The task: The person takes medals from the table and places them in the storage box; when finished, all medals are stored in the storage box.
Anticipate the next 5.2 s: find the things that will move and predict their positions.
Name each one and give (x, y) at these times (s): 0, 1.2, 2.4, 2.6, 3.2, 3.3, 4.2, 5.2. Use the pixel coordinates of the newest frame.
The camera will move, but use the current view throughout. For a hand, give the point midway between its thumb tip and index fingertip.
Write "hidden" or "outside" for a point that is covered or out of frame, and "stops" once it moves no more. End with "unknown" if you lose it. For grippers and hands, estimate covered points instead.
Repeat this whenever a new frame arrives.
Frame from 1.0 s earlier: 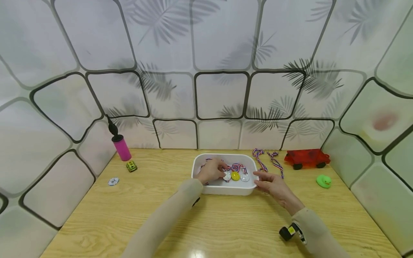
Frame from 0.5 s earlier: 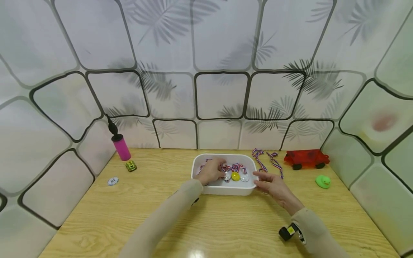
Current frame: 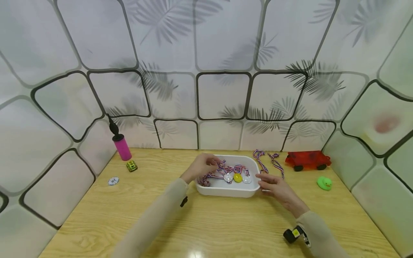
silver medal with striped ribbon: hidden (266, 190) (265, 193) (265, 191) (266, 174) (266, 171) (276, 141) (257, 132)
left hand: (219, 165) (197, 173) stops
right hand: (257, 178) (263, 190) (262, 192) (262, 186) (264, 170) (264, 168) (273, 136) (253, 127)

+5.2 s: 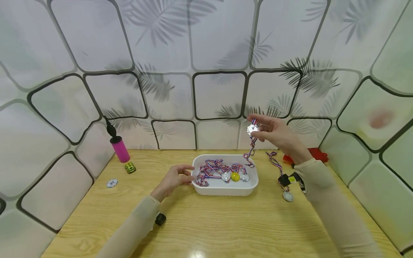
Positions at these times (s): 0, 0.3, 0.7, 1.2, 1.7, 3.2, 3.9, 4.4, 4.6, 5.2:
silver medal with striped ribbon: (253, 130) (248, 136) (239, 144) (224, 149) (215, 157) (200, 173) stops
right hand: (249, 125) (244, 132) (235, 140) (220, 145) (212, 154) (200, 169) (200, 171) (201, 173) (201, 174) (204, 167)

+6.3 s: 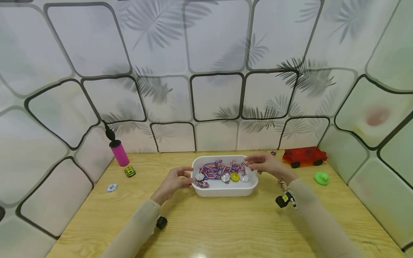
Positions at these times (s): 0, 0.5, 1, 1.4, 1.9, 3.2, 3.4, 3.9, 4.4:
silver medal with striped ribbon: (288, 196) (288, 196) (288, 196) (288, 194) (288, 194) (281, 179) (278, 177) (277, 173) (280, 154)
right hand: (247, 163) (271, 170) (284, 187) (284, 193) (285, 196) (278, 174) (276, 172) (274, 168) (279, 148)

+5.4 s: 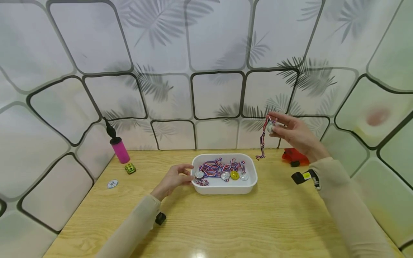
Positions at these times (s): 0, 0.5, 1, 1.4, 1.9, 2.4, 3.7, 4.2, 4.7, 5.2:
silver medal with striped ribbon: (271, 128) (261, 123) (251, 128) (248, 136) (238, 148) (226, 158) (210, 170) (212, 174) stops
right hand: (270, 121) (259, 115) (248, 121) (246, 130) (234, 144) (225, 150) (210, 166) (211, 171) stops

